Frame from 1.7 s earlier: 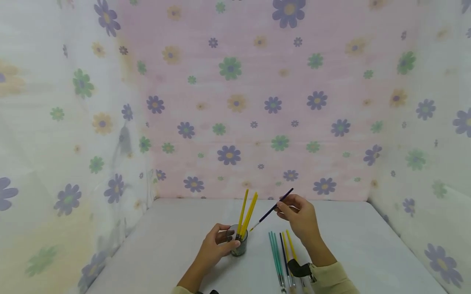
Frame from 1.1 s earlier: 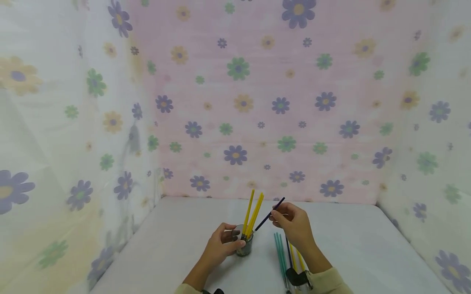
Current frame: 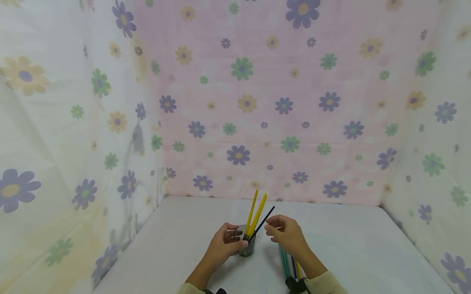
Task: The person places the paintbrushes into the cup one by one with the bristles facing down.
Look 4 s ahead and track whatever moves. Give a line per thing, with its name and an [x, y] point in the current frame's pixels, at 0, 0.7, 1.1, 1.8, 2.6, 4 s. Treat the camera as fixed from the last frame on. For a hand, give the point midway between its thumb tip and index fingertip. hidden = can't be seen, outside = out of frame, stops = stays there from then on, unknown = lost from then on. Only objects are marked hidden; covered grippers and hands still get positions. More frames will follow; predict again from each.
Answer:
yellow paintbrush: [305, 264] [305, 264] [305, 264] [305, 264] [306, 264] [315, 260]
right hand: [260, 224] [268, 231] [274, 233] [289, 241] [297, 248] [305, 240]

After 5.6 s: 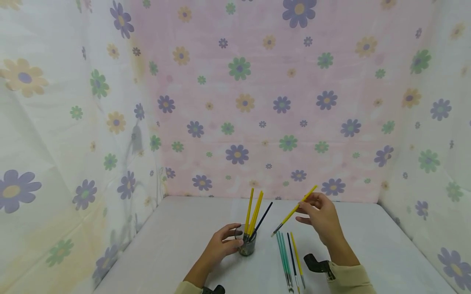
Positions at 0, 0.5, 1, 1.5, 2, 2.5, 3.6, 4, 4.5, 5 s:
yellow paintbrush: [294, 211] [283, 209] [271, 216] [264, 221] [260, 226] [260, 221] stops
right hand: [297, 199] [286, 201] [272, 207] [263, 214] [259, 218] [261, 220] [285, 228] [295, 236] [295, 243] [290, 247]

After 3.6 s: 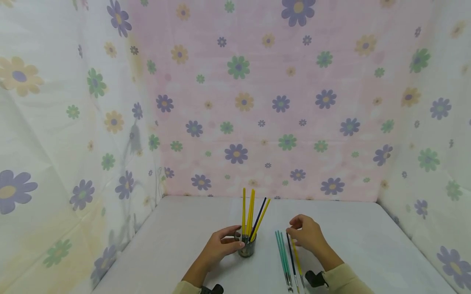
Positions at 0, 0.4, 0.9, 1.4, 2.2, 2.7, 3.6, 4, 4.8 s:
thin yellow paintbrush: [298, 262] [298, 262] [298, 262] [297, 261] [292, 261] [293, 261] [303, 251] [303, 236] [301, 226]
right hand: [284, 228] [294, 235] [294, 243] [289, 246] [285, 246] [286, 245] [295, 235] [297, 221] [299, 209]

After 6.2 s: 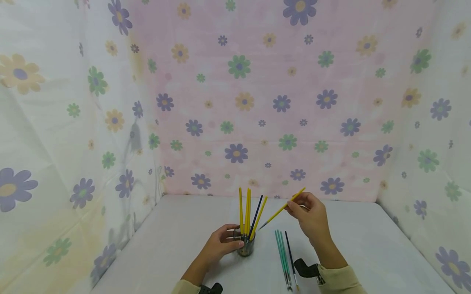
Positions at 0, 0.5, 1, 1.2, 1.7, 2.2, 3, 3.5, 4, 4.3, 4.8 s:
thin yellow paintbrush: [281, 210] [265, 219] [259, 226] stops
right hand: [285, 201] [267, 210] [258, 218] [258, 219] [261, 220] [273, 227] [287, 240] [287, 243] [286, 245] [286, 245] [286, 234]

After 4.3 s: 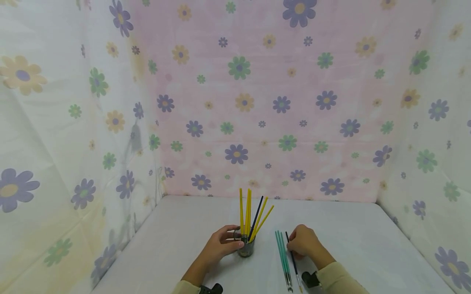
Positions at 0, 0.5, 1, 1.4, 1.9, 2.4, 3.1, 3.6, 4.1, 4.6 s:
thin black paintbrush: [294, 262] [295, 253] [294, 240] [292, 236] [288, 224] [285, 213] [271, 216] [264, 222] [259, 227] [260, 226]
right hand: [286, 245] [286, 235] [287, 221] [287, 217] [288, 207] [288, 201] [273, 206] [263, 213] [258, 220] [260, 220]

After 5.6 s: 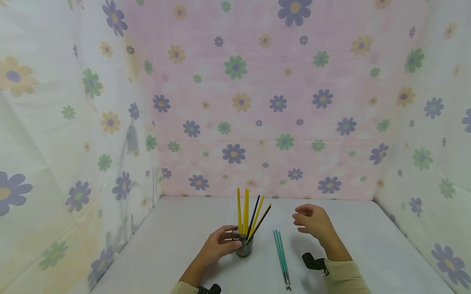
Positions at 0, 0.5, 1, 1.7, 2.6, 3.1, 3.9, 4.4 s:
teal paintbrush: [285, 261] [285, 261] [285, 261] [284, 260] [290, 260] [291, 260] [299, 260] [300, 259]
right hand: [289, 213] [298, 231] [286, 242] [277, 246] [286, 246] [287, 246] [291, 246] [292, 243]

